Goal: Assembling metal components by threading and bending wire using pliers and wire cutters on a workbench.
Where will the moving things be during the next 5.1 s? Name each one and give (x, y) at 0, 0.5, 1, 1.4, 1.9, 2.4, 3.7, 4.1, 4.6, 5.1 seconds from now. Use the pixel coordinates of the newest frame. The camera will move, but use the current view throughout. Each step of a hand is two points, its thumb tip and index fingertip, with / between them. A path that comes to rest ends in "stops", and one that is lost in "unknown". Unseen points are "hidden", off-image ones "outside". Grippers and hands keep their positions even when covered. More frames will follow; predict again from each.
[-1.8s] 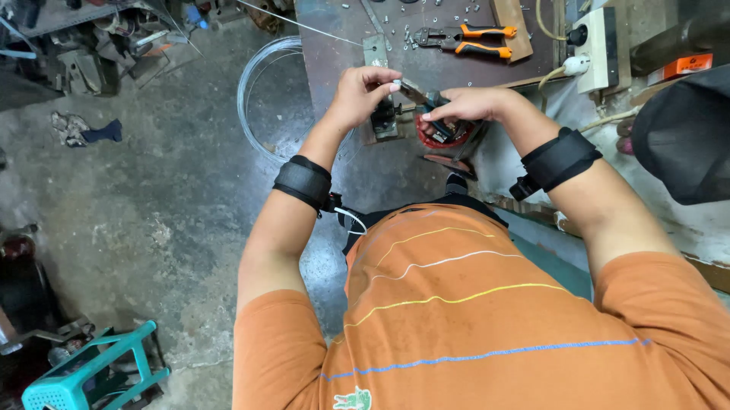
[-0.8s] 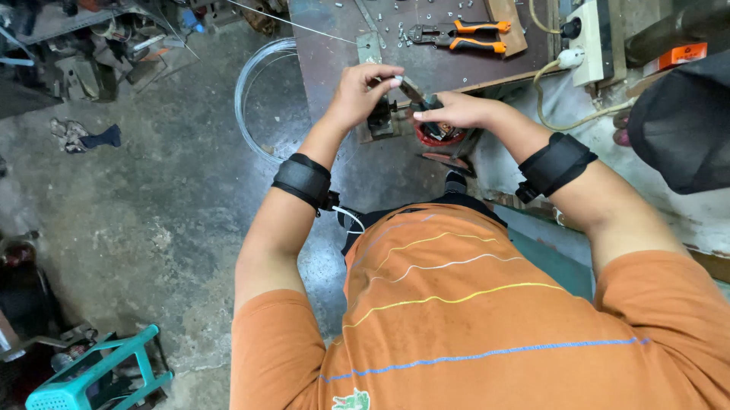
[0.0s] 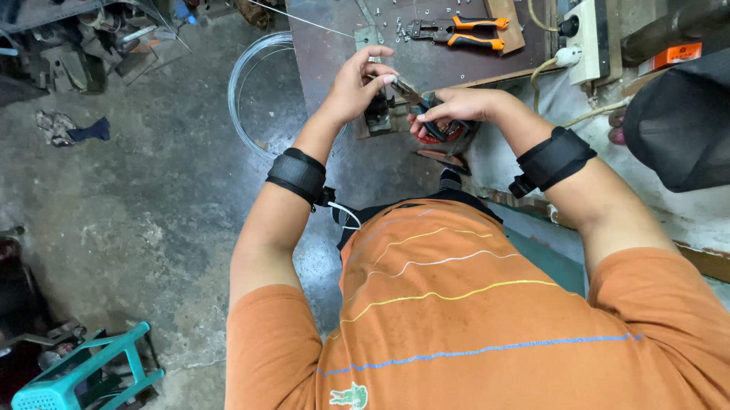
blue-handled combination pliers: (417, 102) (420, 100) (420, 93) (422, 87) (420, 92) (421, 94) (429, 88) (430, 69) stops
left hand: (391, 77)/(391, 53) (394, 76)/(389, 47) (393, 75)/(389, 44) (394, 72)/(393, 48) (399, 79)/(402, 67) (403, 81)/(406, 68) (411, 87)/(411, 68) (412, 88)/(401, 65) (412, 92)/(401, 72) (406, 89)/(398, 59)
right hand: (420, 119)/(412, 122) (422, 117)/(421, 123) (416, 110)/(416, 115) (411, 104)/(419, 99) (412, 110)/(411, 104) (416, 112)/(413, 108) (429, 106)/(422, 81) (435, 68)/(435, 45) (433, 65)/(436, 49) (443, 59)/(440, 42)

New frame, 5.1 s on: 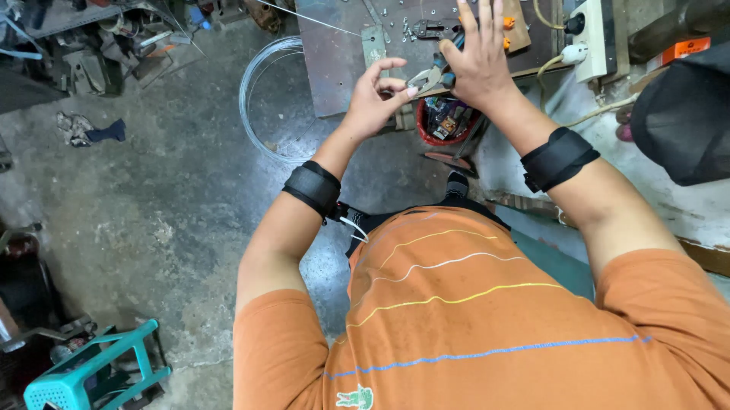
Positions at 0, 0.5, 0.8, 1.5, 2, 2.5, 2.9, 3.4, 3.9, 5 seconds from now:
blue-handled combination pliers: (441, 75) (440, 65) (438, 64) (437, 70) (439, 72) (436, 63) (452, 54) (442, 78) (429, 88) (429, 88)
strand of steel wire: (315, 20) (314, 20) (313, 21) (314, 22) (316, 23) (313, 23) (318, 21) (312, 20) (311, 32) (285, 30)
small wire spring: (409, 87) (407, 76) (408, 74) (406, 80) (408, 78) (405, 72) (403, 79) (392, 74) (396, 62) (414, 42)
left hand: (413, 92)/(406, 62) (408, 81)/(389, 55) (409, 78)/(389, 52) (421, 93)/(410, 61) (417, 88)/(407, 64) (411, 76)/(401, 47) (407, 83)/(396, 69) (394, 80)/(389, 65) (391, 68)/(398, 51) (384, 58)/(381, 41)
right hand: (451, 63)/(449, 46) (456, 55)/(450, 35) (457, 48)/(449, 11) (445, 53)/(446, 37) (431, 66)/(439, 47) (444, 53)/(440, 20) (465, 59)/(459, 31) (450, 91)/(454, 62) (440, 75)/(438, 55) (417, 48)/(419, 38)

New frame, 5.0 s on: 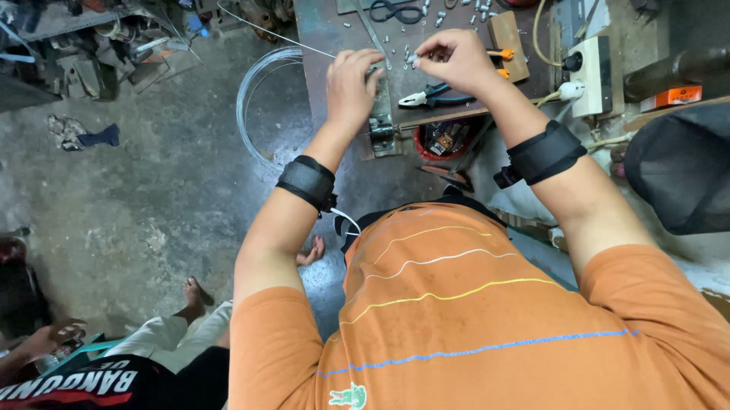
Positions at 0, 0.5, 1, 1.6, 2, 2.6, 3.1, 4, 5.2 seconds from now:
strand of steel wire: (291, 41) (266, 47) (262, 46) (275, 42) (274, 85) (269, 121) (264, 126) (266, 124) (254, 123)
metal winding crank: (398, 136) (398, 136) (398, 136) (404, 135) (405, 126) (407, 120) (407, 115) (406, 110) (401, 138)
left hand: (384, 72)/(382, 56) (361, 74)/(361, 79) (358, 73)/(359, 79) (362, 71)/(360, 74) (365, 71)/(356, 70) (378, 105)/(374, 111) (379, 123)/(372, 118) (379, 134)/(381, 140) (372, 129)/(375, 130)

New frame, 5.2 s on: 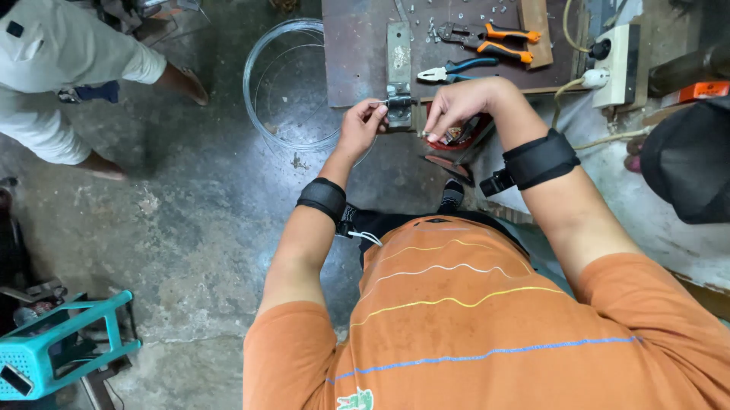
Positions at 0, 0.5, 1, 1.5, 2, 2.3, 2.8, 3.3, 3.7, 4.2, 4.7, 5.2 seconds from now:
metal winding crank: (419, 118) (419, 75) (418, 82) (418, 112) (419, 68) (417, 108) (415, 65) (414, 110) (417, 69) (416, 108) (416, 69) (417, 104)
left hand: (385, 106)/(388, 107) (386, 105)/(388, 108) (384, 100)/(388, 105) (384, 98)/(387, 98) (385, 95)/(388, 96) (383, 94)/(386, 93) stops
right hand: (434, 138)/(429, 137) (428, 58)/(426, 56) (423, 78)/(427, 79) (428, 131)/(423, 142) (427, 46)/(433, 38) (428, 117)/(427, 108) (423, 49)/(421, 40) (428, 135)/(421, 122) (430, 68)/(425, 54) (432, 135)/(425, 120) (431, 59)/(424, 49) (437, 127)/(428, 116)

